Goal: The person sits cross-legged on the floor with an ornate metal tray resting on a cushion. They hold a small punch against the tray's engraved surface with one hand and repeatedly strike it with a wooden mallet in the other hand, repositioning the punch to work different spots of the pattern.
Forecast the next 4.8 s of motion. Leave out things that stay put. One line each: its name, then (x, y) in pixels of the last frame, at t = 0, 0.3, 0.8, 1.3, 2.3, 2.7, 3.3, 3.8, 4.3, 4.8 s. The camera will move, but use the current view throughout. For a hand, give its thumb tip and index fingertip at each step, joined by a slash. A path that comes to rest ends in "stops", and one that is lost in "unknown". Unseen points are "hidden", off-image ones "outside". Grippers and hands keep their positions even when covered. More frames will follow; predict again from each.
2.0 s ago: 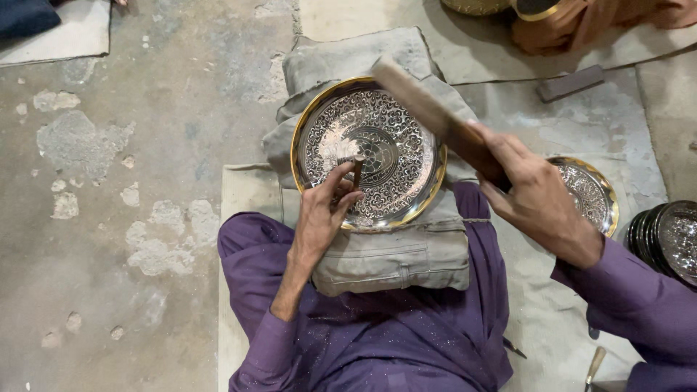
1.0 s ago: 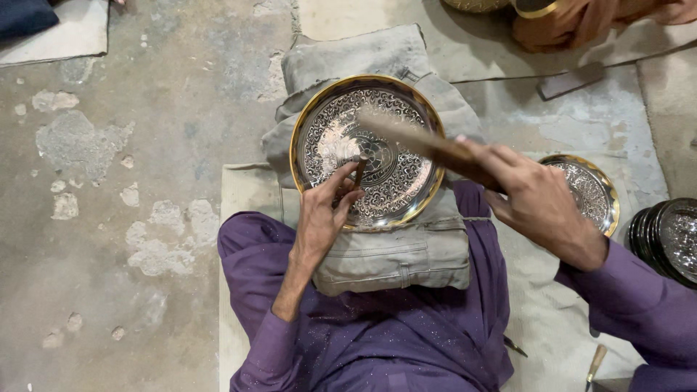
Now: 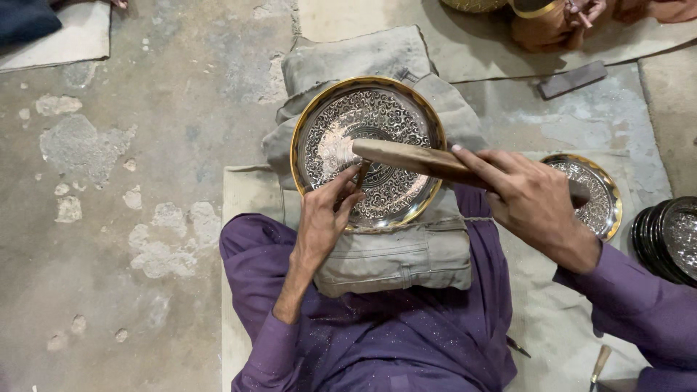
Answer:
long wooden mallet: (463, 169) (447, 157) (462, 180) (455, 200) (462, 197) (453, 174) (456, 178) (463, 180) (473, 181) (479, 179)
small metal punch: (362, 176) (362, 177) (371, 186) (378, 191) (373, 183) (373, 185) (375, 185) (378, 185) stops
left hand: (360, 196)/(357, 166) (361, 196)/(359, 166) (363, 204)/(375, 175) (364, 210)/(383, 180) (362, 204)/(376, 176) (363, 204)/(375, 174) stops
right hand: (493, 191)/(459, 148) (487, 190)/(468, 139) (478, 226)/(490, 182) (477, 247)/(480, 198) (487, 247)/(488, 196) (488, 220)/(483, 171) (488, 218)/(482, 167) (483, 224)/(488, 173) (485, 224)/(494, 178) (479, 234)/(496, 180)

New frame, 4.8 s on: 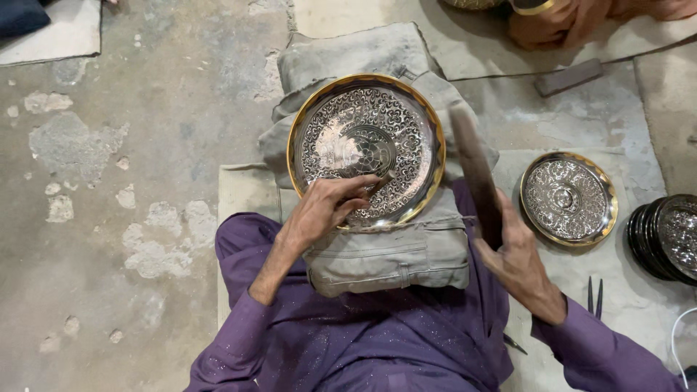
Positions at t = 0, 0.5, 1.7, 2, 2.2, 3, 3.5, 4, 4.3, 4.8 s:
long wooden mallet: (477, 177) (472, 184) (485, 166) (495, 151) (402, 128) (398, 105) (428, 136) (434, 136) (440, 145) (441, 148)
small metal punch: (379, 185) (380, 186) (339, 172) (337, 179) stops
left hand: (365, 204)/(377, 175) (366, 205)/(379, 176) (347, 190)/(337, 161) (346, 193)/(333, 169) (347, 195)/(332, 168) (348, 194)/(331, 168) (343, 194)/(327, 168) stops
right hand: (476, 232)/(494, 178) (472, 238)/(485, 184) (480, 224)/(494, 172) (422, 227)/(416, 201) (431, 195)/(430, 140) (441, 136)/(422, 88) (439, 156)/(418, 109) (435, 156)/(410, 111) (444, 145)/(404, 122) (445, 162)/(407, 127)

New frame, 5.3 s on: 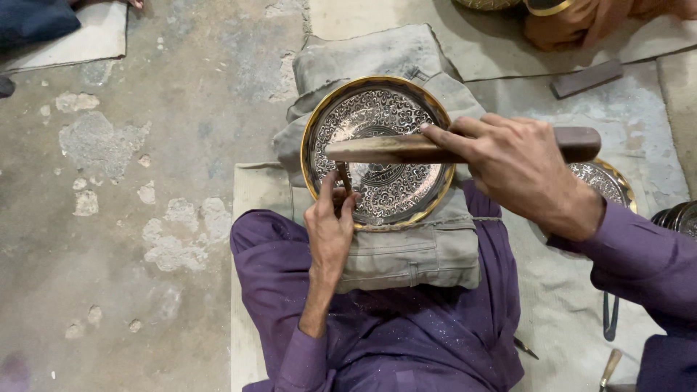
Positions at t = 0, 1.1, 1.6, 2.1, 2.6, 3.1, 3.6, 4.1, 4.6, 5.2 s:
long wooden mallet: (457, 147) (415, 131) (450, 158) (551, 228) (537, 314) (534, 239) (447, 143) (493, 134) (530, 180) (479, 226)
small metal punch: (345, 177) (347, 176) (351, 184) (250, 235) (259, 236) (265, 225) (274, 223) (348, 197) (398, 211) (408, 216)
left hand: (352, 195)/(338, 169) (355, 197)/(340, 173) (360, 200)/(342, 176) (272, 243)/(250, 229) (275, 247)/(259, 229) (282, 237)/(266, 221) (289, 236)/(274, 217) (355, 220)/(345, 184) (392, 226)/(405, 199) (395, 229)/(417, 202)
right hand: (455, 163)/(426, 124) (452, 164)/(427, 110) (451, 161)/(424, 137) (522, 248)/(541, 220) (510, 310)/(540, 273) (505, 251)/(533, 233) (436, 192)/(456, 159) (452, 179)/(477, 150) (485, 245)/(497, 232) (504, 261)/(513, 233)

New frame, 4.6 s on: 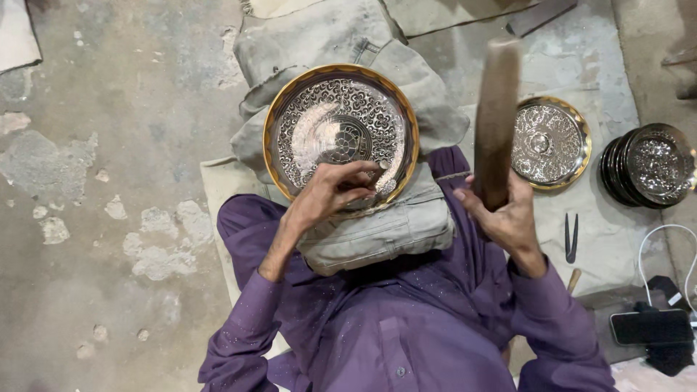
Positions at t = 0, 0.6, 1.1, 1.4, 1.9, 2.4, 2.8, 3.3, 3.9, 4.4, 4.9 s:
long wooden mallet: (495, 128) (452, 179) (456, 181) (461, 183) (510, 152) (486, 166) (489, 166) (479, 173) (477, 177) (496, 172) (557, 144)
small metal punch: (374, 179) (384, 183) (391, 182) (390, 178) (384, 177) (389, 175) (391, 174) (393, 175) (392, 178) (393, 179) (342, 170)
left hand: (370, 194)/(379, 166) (374, 197)/(390, 168) (377, 201)/(394, 171) (377, 197)/(391, 169) (376, 196)/(386, 165) (376, 194)/(387, 165) (377, 192)/(389, 164) (378, 192)/(392, 165) (376, 192)/(395, 166) (372, 193)/(395, 165) (358, 183)/(330, 159)
right hand: (459, 197)/(470, 183) (478, 208)/(484, 181) (483, 210)/(486, 183) (497, 215)/(489, 188) (487, 202)/(494, 177) (490, 211)/(488, 179) (482, 211)/(489, 185) (484, 215)/(482, 187) (477, 215)/(482, 196) (479, 219)/(487, 194) (463, 208)/(482, 162)

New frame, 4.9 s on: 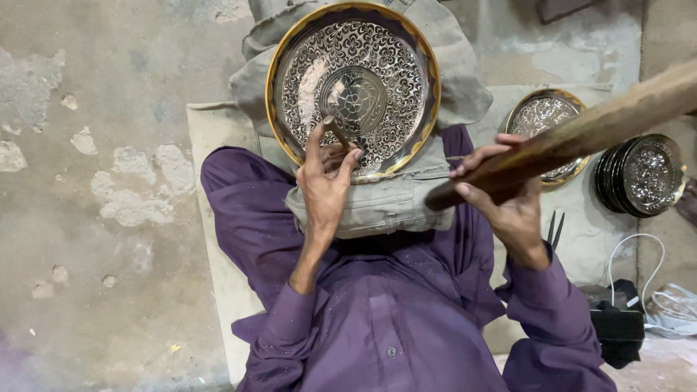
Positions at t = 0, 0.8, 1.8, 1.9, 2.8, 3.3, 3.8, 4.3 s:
long wooden mallet: (566, 139) (409, 105) (451, 96) (451, 92) (471, 93) (466, 92) (480, 97) (471, 95)
left hand: (355, 153)/(329, 123) (356, 153)/(337, 143) (359, 153)/(338, 137) (359, 154)/(341, 143) (361, 154)/(342, 140) (362, 153)/(341, 133) (360, 150)/(345, 137) (356, 151)/(339, 141)
right hand: (459, 192)/(487, 148) (433, 108)/(387, 77) (433, 101)/(392, 75) (435, 101)/(394, 73) (447, 104)/(404, 73) (458, 101)/(414, 75) (462, 106)/(422, 78) (444, 105)/(404, 76)

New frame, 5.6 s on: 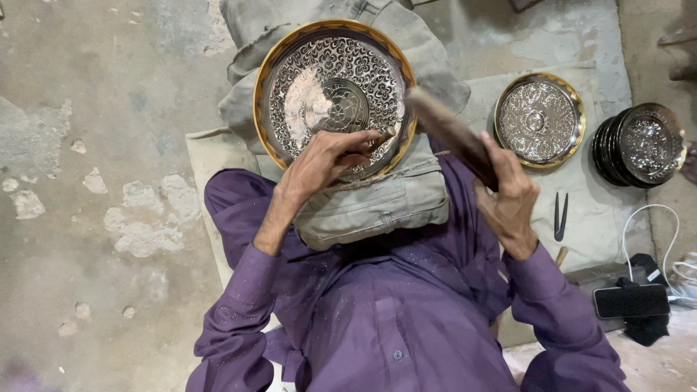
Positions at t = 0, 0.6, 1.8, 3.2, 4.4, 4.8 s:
long wooden mallet: (457, 142) (456, 148) (478, 124) (474, 126) (462, 122) (466, 128)
right hand: (477, 174)/(488, 132) (477, 188)/(476, 142) (477, 174)/(484, 128) (469, 182)/(473, 148) (470, 168)/(489, 127) (471, 173)/(472, 132)

